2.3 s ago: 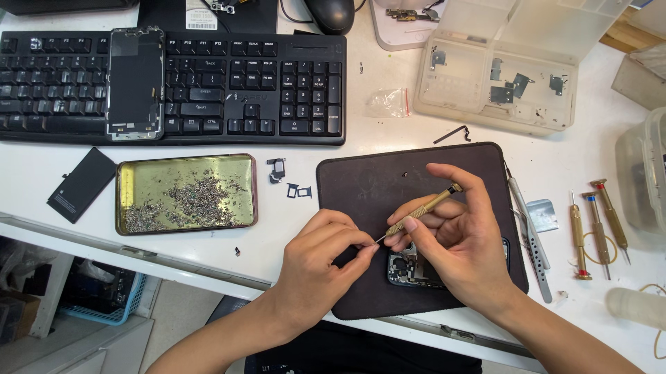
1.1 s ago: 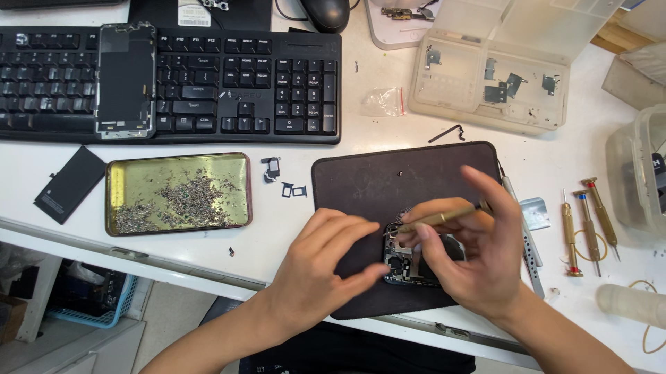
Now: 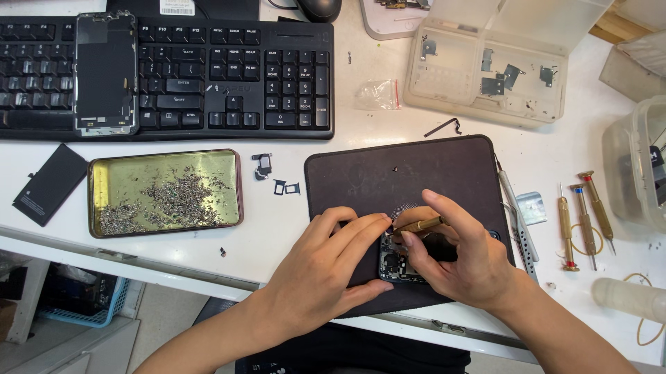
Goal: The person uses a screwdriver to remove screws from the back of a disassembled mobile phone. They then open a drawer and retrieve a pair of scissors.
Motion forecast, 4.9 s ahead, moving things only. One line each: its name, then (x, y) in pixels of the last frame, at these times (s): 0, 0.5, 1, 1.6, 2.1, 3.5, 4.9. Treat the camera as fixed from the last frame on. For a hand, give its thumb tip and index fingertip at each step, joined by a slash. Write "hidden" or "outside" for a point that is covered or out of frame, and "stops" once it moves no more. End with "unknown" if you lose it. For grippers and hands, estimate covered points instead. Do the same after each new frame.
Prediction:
brass precision screwdriver: (418, 225) (414, 230) (408, 234) (397, 241) (399, 237) hidden (495, 234)
left hand: (388, 294)/(385, 224) (387, 294)/(385, 224) (386, 294)/(383, 232) (385, 291)/(382, 211) (383, 291)/(380, 211) (385, 286)/(380, 207) (382, 283)/(385, 266)
right hand: (406, 236)/(431, 194) (404, 242)/(425, 199) (399, 245)/(412, 209) (388, 254)/(402, 224) (394, 244)/(397, 216) (390, 245)/(393, 218) (488, 224)/(479, 184)

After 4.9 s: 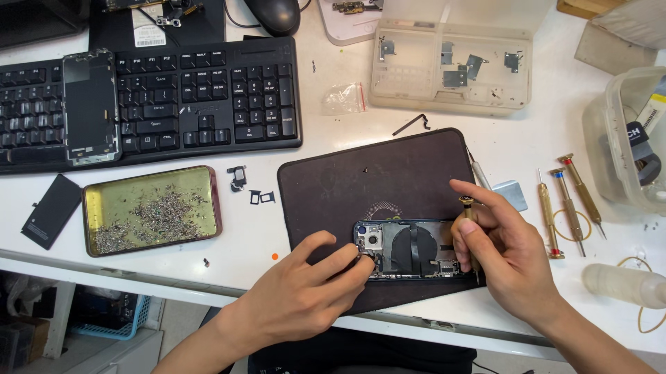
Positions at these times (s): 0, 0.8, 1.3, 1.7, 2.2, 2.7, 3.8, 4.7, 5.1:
brass precision screwdriver: (470, 237) (470, 237) (468, 238) (467, 238) (474, 236) (501, 257) (478, 294) (475, 293) (468, 292)
left hand: (359, 293)/(360, 276) (356, 286)/(365, 268) (355, 288)/(362, 268) (358, 287)/(360, 265) (357, 293)/(360, 267) (359, 313)/(360, 284) (418, 299)/(428, 272) (402, 291)/(414, 272) (410, 298)/(421, 257)
right hand: (463, 227)/(451, 188) (462, 225)/(449, 185) (461, 225)/(449, 186) (460, 225)/(447, 186) (469, 224)/(457, 183) (493, 257)/(480, 216) (476, 293)/(467, 267) (473, 294)/(461, 261) (466, 293)/(452, 260)

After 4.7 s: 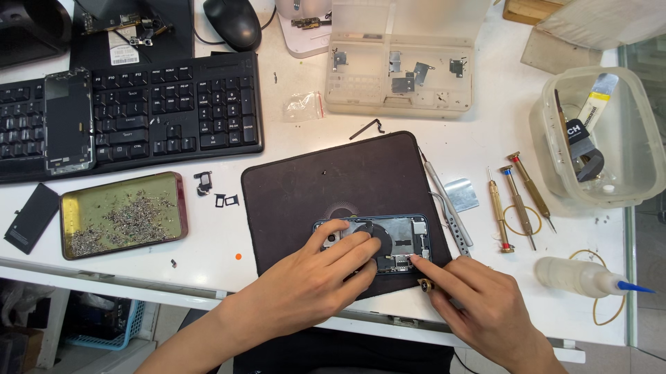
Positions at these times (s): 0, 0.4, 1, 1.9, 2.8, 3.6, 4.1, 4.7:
brass precision screwdriver: (431, 288) (425, 288) (425, 291) (450, 270) (416, 308) (422, 333) (422, 337) (422, 346)
opened blue phone chassis: (375, 245) (375, 245) (375, 245) (375, 245) (358, 287) (360, 306) (360, 305) (359, 313)
left hand: (356, 284)/(368, 267) (365, 291)/(375, 252) (363, 288)/(377, 251) (342, 302)/(335, 225) (323, 351)/(288, 252) outside/(297, 261) (341, 373)/(299, 259) outside/(297, 266)
right hand: (432, 290)/(416, 256) (425, 289)/(408, 256) (418, 294)/(407, 256) (433, 275)/(436, 246) (380, 352)/(374, 277) (380, 369)/(385, 287) (381, 369)/(387, 292) (379, 373)/(386, 296)

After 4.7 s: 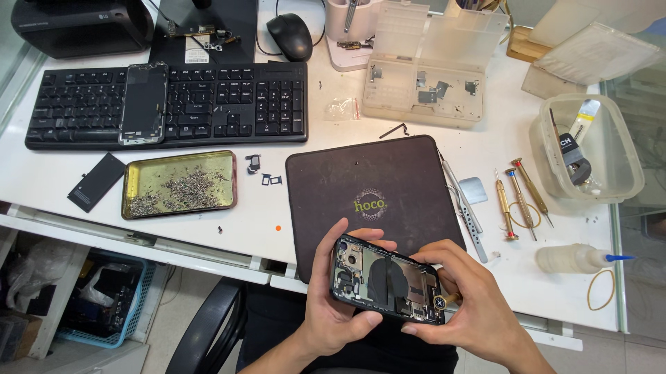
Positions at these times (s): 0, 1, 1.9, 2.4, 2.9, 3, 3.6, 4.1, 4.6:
brass precision screwdriver: (446, 300) (442, 299) (442, 315) (437, 315) (445, 323) (448, 319) (441, 315) (439, 315) (440, 323)
opened blue phone chassis: (387, 279) (386, 280) (387, 290) (392, 292) stops
left hand: (381, 312)/(347, 218) (364, 302)/(352, 233) (360, 319)/(349, 234) (365, 322)/(358, 252) (363, 323)/(355, 257) (362, 318)/(357, 254) (361, 308)/(363, 253) (358, 304)/(360, 245) (357, 310)/(362, 247)
right hand: (407, 326)/(414, 258) (401, 328)/(413, 263) (401, 336)/(413, 272) (398, 339)/(409, 264) (405, 345)/(408, 270) (404, 344)/(408, 271) (403, 340)/(408, 267) (400, 338)/(407, 268) (400, 341)/(408, 272)

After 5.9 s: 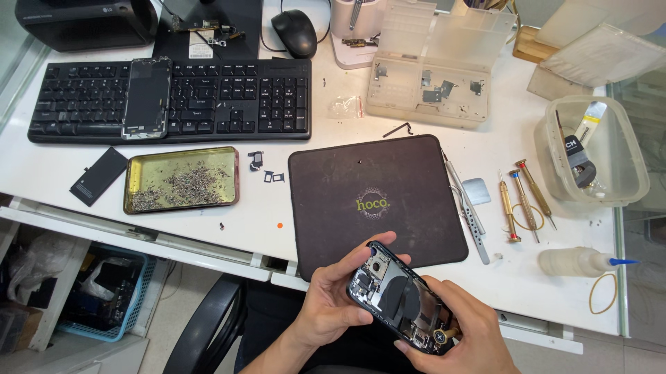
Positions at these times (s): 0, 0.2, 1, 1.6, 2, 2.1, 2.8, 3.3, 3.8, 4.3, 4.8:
brass precision screwdriver: (446, 335) (447, 334) (441, 337) (443, 335) (442, 336) (442, 336) (445, 343) (426, 349) (444, 336) (465, 321) (472, 327)
opened blue phone chassis: (401, 298) (401, 298) (398, 302) (400, 301) (400, 302) (400, 302) (408, 292) (401, 297) (386, 305) (392, 316) (396, 317)
left hand: (368, 317)/(368, 249) (367, 316)/(369, 252) (374, 319)/(372, 267) (372, 314)/(371, 270) (373, 316)/(368, 276) (374, 315)/(371, 272) (370, 298)/(373, 243) (362, 266)/(372, 261) (354, 259)/(363, 260) (368, 272)/(380, 270) (360, 271)/(376, 264)
right hand: (402, 341)/(418, 274) (403, 342)/(417, 274) (400, 346)/(416, 280) (404, 349)/(411, 280) (405, 349)/(416, 279) (402, 347)/(416, 279) (400, 329)/(441, 277) (387, 338)/(438, 282) (417, 348)/(421, 299) (417, 303)/(415, 272) (424, 301)/(421, 289)

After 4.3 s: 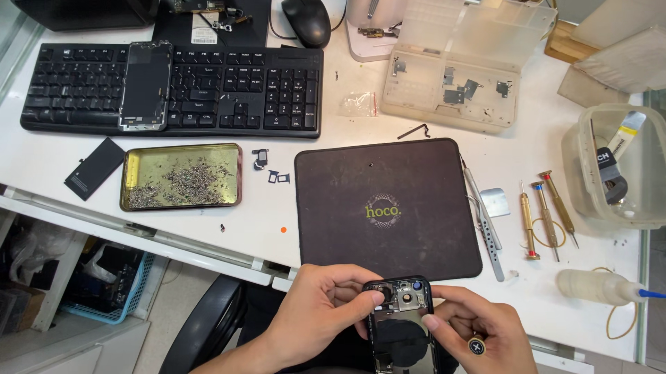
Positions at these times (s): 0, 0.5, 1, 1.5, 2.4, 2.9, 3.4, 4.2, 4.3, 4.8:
brass precision screwdriver: (477, 343) (484, 349) (486, 334) (453, 212) (446, 213) (463, 200) (455, 195) (452, 187) (452, 185) (462, 195)
opened blue phone chassis: (400, 335) (404, 335) (407, 321) (428, 239) (394, 235) stops
left hand: (378, 294)/(391, 290) (370, 292)/(386, 283) (365, 285)/(374, 258) (323, 289)/(324, 273) (251, 180)/(246, 146) (277, 182)/(274, 150) (179, 195)/(171, 164) (357, 272)/(363, 184) (360, 268)/(363, 181) (360, 277)/(363, 222)
right hand: (427, 319)/(426, 286) (433, 316)/(431, 302) (439, 302)/(437, 291) (433, 208)/(427, 196) (422, 201)/(422, 189) (450, 204)/(451, 191) (445, 194)/(449, 182) (442, 187)/(448, 176) (443, 186)/(450, 174) (458, 238)/(464, 214)

